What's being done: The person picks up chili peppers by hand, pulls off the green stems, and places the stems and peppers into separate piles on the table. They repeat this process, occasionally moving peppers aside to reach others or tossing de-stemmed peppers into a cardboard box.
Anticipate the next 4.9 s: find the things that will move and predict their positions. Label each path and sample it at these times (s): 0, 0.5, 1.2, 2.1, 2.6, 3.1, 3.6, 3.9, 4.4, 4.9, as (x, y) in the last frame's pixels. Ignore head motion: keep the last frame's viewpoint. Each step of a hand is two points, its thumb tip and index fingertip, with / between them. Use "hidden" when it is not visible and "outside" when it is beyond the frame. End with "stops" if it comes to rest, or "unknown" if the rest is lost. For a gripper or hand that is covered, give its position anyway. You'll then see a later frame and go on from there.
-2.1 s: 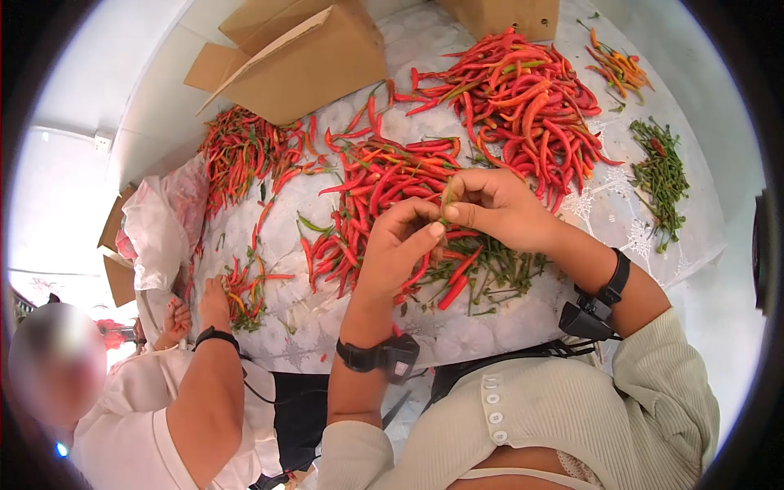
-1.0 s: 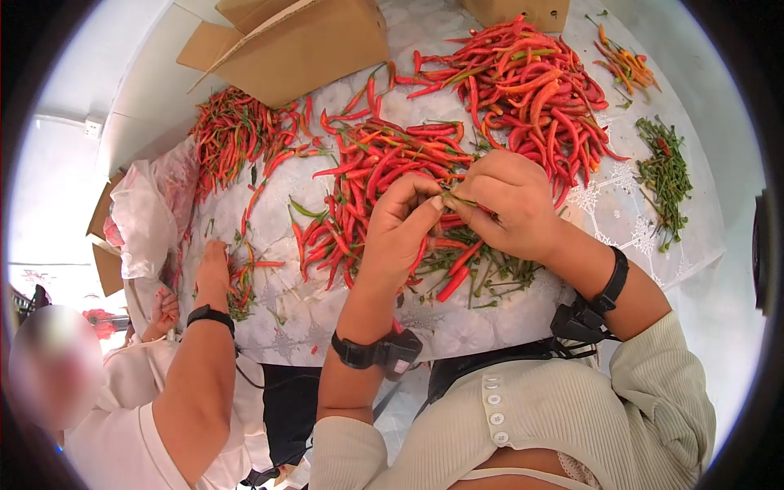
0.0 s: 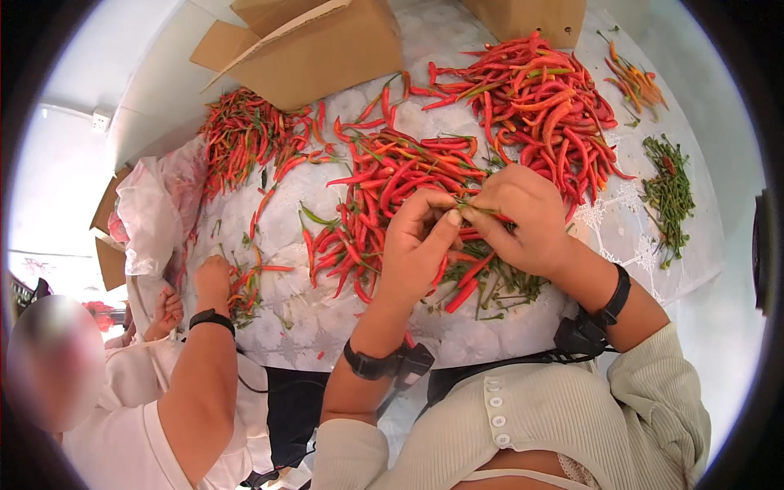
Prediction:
bunch of red chili peppers: (446, 233) (446, 230) (401, 196) (371, 199) (409, 214) (424, 217) (429, 217) (432, 218) (429, 222) (401, 211)
green chili stem: (474, 207) (477, 202) (501, 166) hidden hidden hidden hidden hidden hidden hidden
slender red chili pepper: hidden hidden hidden (429, 204) (448, 220) (446, 250) (442, 263) (441, 264) (429, 266) (402, 235)
left hand: (456, 212)/(455, 205) (458, 222)/(458, 210) (399, 196)/(403, 189) (379, 189)/(396, 192) (441, 209)/(435, 191) (448, 215)/(444, 199) (451, 222)/(450, 205) (452, 225)/(452, 208) (433, 216)/(441, 210) (390, 187)/(409, 173)
right hand: (473, 214)/(482, 205) (469, 206)/(471, 213) (494, 169)/(489, 173) (474, 208)/(475, 198) (462, 224)/(460, 213) (470, 218)/(472, 201) (466, 213)/(470, 210) (467, 202)/(462, 213) (482, 175)/(473, 195) (487, 211)/(504, 196)

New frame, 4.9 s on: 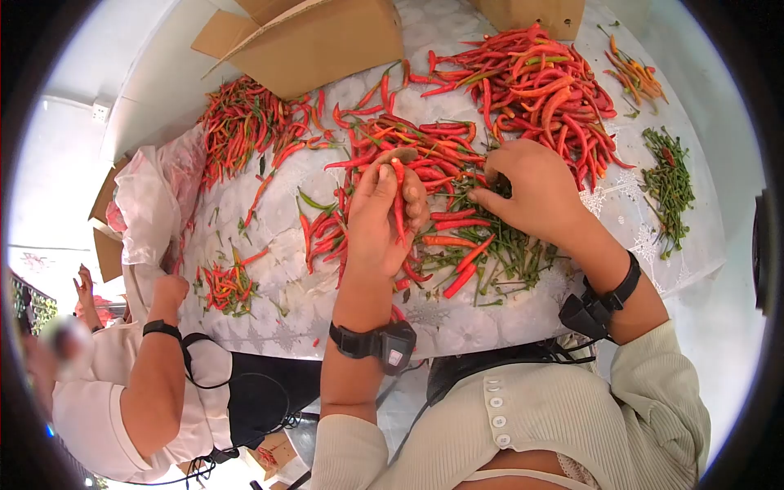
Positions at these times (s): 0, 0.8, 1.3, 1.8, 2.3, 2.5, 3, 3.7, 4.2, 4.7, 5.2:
bunch of red chili peppers: (398, 190) (414, 190) (430, 193) (433, 197) (435, 200) (437, 200) (415, 196) (368, 183) (403, 191) (407, 193) (428, 204)
curved red chili pepper: hidden (429, 186) (480, 230) (429, 243) (422, 251) (421, 253) (411, 238) hidden hidden hidden hidden
long red chili pepper: hidden hidden hidden hidden hidden hidden (461, 214) (442, 218) (451, 179) (437, 209) (441, 224)
left hand: (388, 166)/(407, 153) (440, 190)/(432, 173) (444, 195)/(445, 180) (451, 207)/(452, 187) (454, 208)/(455, 188) (454, 210)/(456, 189) (423, 191)/(431, 175) (378, 170)/(387, 165) (423, 177)/(427, 177) (429, 192)/(435, 177) (454, 203)/(454, 197)
right hand: (485, 194)/(503, 179) (464, 200)/(465, 188) (465, 185)/(459, 177) (462, 196)/(471, 187) (465, 187)/(468, 196) (465, 185)/(464, 196) (493, 142)/(489, 154) (467, 225)/(464, 205) (471, 203)/(474, 185) (467, 197)/(467, 181) (463, 191)/(461, 190)

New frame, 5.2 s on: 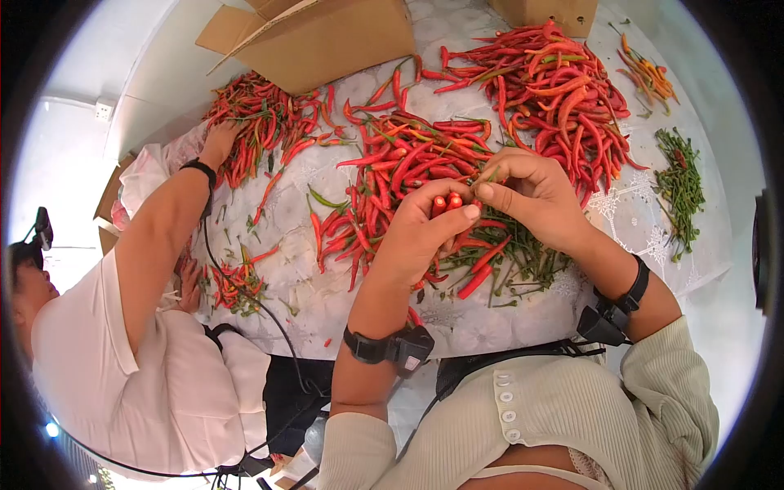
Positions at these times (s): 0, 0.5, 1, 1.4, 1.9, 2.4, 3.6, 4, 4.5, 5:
bunch of red chili peppers: (446, 205) (450, 204) (450, 203) (443, 200) (435, 199) (439, 200) (435, 201) (432, 197) (426, 200) (454, 214)
left hand: (473, 204)/(472, 198) (475, 207)/(475, 201) (474, 206)/(474, 196) (468, 201)/(469, 190) (463, 199)/(460, 184) (465, 199)/(465, 189) (458, 198)/(457, 192) (453, 191)/(453, 186) (459, 201)/(452, 194) (468, 219)/(459, 197)
right hand: (483, 192)/(480, 191) (489, 199)/(495, 192) (492, 199)/(499, 189) (505, 182)/(510, 171) (490, 195)/(485, 172) (494, 191)/(491, 182) (485, 196)/(476, 192) (480, 212)/(481, 195) (587, 83)/(591, 79) (525, 149)/(524, 131)

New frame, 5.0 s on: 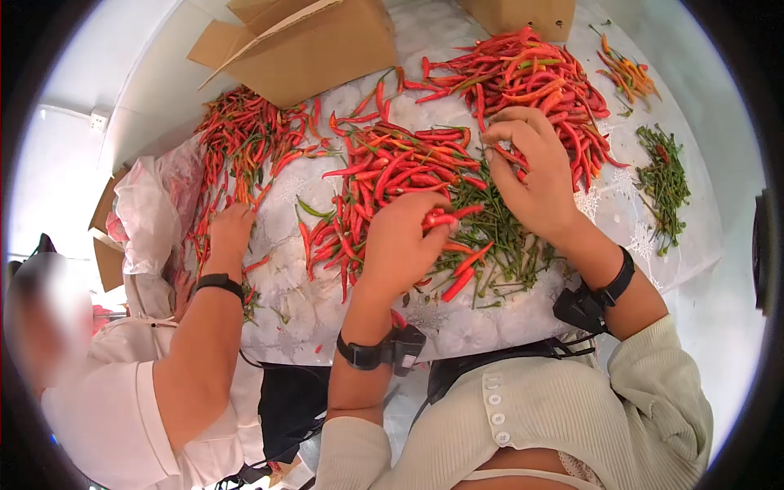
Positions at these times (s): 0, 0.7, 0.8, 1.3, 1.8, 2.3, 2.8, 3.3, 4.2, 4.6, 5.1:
bunch of red chili peppers: (435, 219) (387, 202) (388, 204) (414, 204) (417, 204) (419, 208) (411, 206) (377, 196) (381, 200) (366, 195) (405, 204)
smooth red chili pepper: (463, 212) (419, 180) (420, 181) (427, 229) (421, 241) (422, 247) (418, 229) hidden hidden hidden hidden
small red-orange chili pepper: (472, 258) (472, 258) (472, 258) (472, 258) (472, 258) (472, 258) (472, 258) (472, 258) (458, 252) (439, 199) (447, 219)
left hand: (448, 223)/(439, 202) (413, 189)/(409, 170) (412, 193)/(412, 172) (432, 194)/(438, 193) (440, 205)/(441, 200) (444, 213)/(446, 203) (420, 201)/(430, 196) (386, 180)/(396, 179) (398, 186)/(398, 184) (381, 181)/(387, 176) (432, 200)/(425, 181)
right hand: (499, 153)/(497, 136) (465, 186)/(460, 179) (468, 184)/(461, 179) (465, 195)/(466, 188) (465, 202)/(468, 193) (463, 200)/(461, 209) (467, 176)/(463, 192) (472, 254)/(466, 232) (477, 247)/(468, 238) (469, 191)/(462, 186) (452, 215)/(451, 210)

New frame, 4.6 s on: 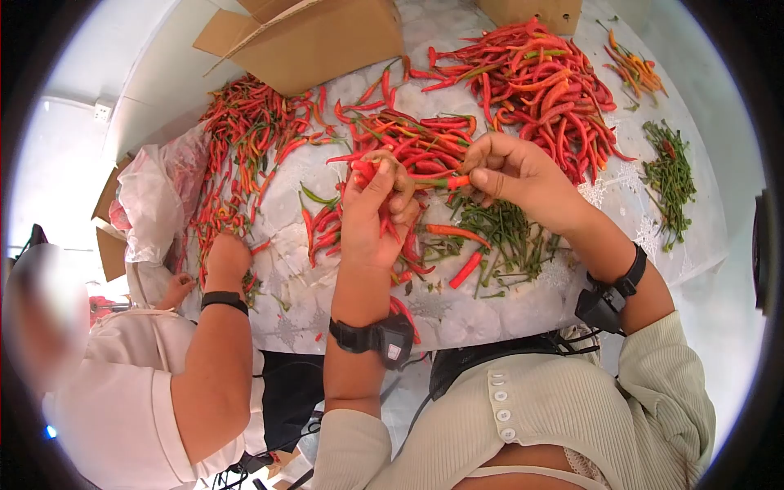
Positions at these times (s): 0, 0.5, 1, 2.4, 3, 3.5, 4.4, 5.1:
bunch of red chili peppers: (370, 178) (409, 188) (420, 195) (420, 192) (376, 179) (381, 181) (421, 191) (417, 197)
small red-orange chili pepper: (443, 183) (451, 200) (441, 225) (432, 229) hidden hidden hidden hidden
orange chili pepper: (456, 232) (456, 232) (456, 232) (456, 232) (430, 231) (433, 228) (440, 222) (419, 246)
left hand: (385, 164)/(391, 159) (437, 184)/(430, 165) (448, 196)/(449, 183) (442, 190)/(448, 187) (409, 171)/(405, 169) (410, 175)/(404, 170) (445, 188)/(450, 179) (447, 195)/(449, 186)
right hand: (474, 175)/(467, 170) (457, 199)/(456, 195) (466, 182)/(460, 179) (477, 190)/(481, 178) (459, 236)/(441, 222) (467, 243)/(453, 232) (465, 194)/(465, 183) (463, 192)/(465, 183)

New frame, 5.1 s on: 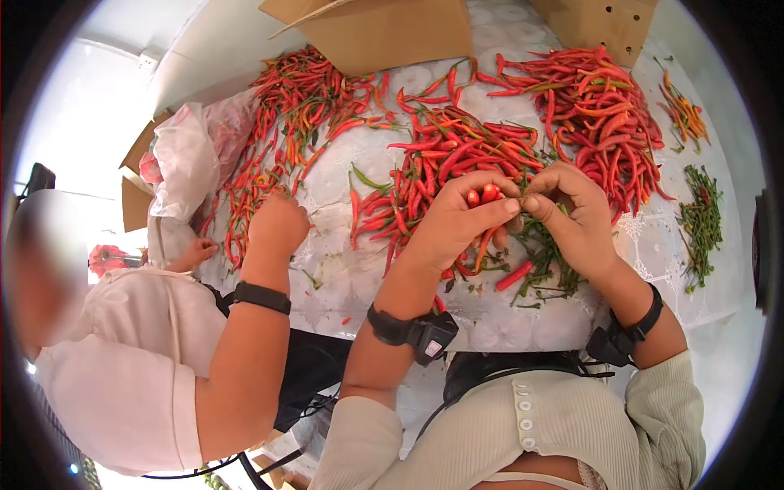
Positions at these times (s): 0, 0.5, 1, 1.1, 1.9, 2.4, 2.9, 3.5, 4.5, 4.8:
bunch of red chili peppers: (484, 197) (486, 202) (445, 178) (441, 177) (472, 187) (480, 193) (483, 192) (482, 190) (445, 176) (403, 182)
orange chili pepper: (485, 245) (487, 249) (471, 243) (464, 238) (490, 248) hidden hidden hidden hidden hidden
thick bright red chili pepper: (514, 276) (514, 276) (514, 276) (512, 278) (506, 209) (512, 204) (518, 201) (517, 197) (471, 183) hidden
left hand: (514, 200)/(514, 192) (515, 207)/(518, 199) (468, 167)/(474, 171) (464, 163)/(465, 166) (503, 183)/(508, 185) (516, 203)/(510, 187) (520, 198)/(515, 189) (517, 195)/(514, 185) (468, 169)/(472, 155) (397, 161)/(412, 142)
right hand: (530, 201)/(531, 192) (534, 193)/(525, 204) (520, 245)/(522, 218) (533, 269)/(528, 246) (537, 201)/(534, 186) (536, 200)/(536, 183) (544, 200)/(549, 189) (545, 197)/(549, 189) (550, 176)/(555, 165) (508, 243)/(497, 227)

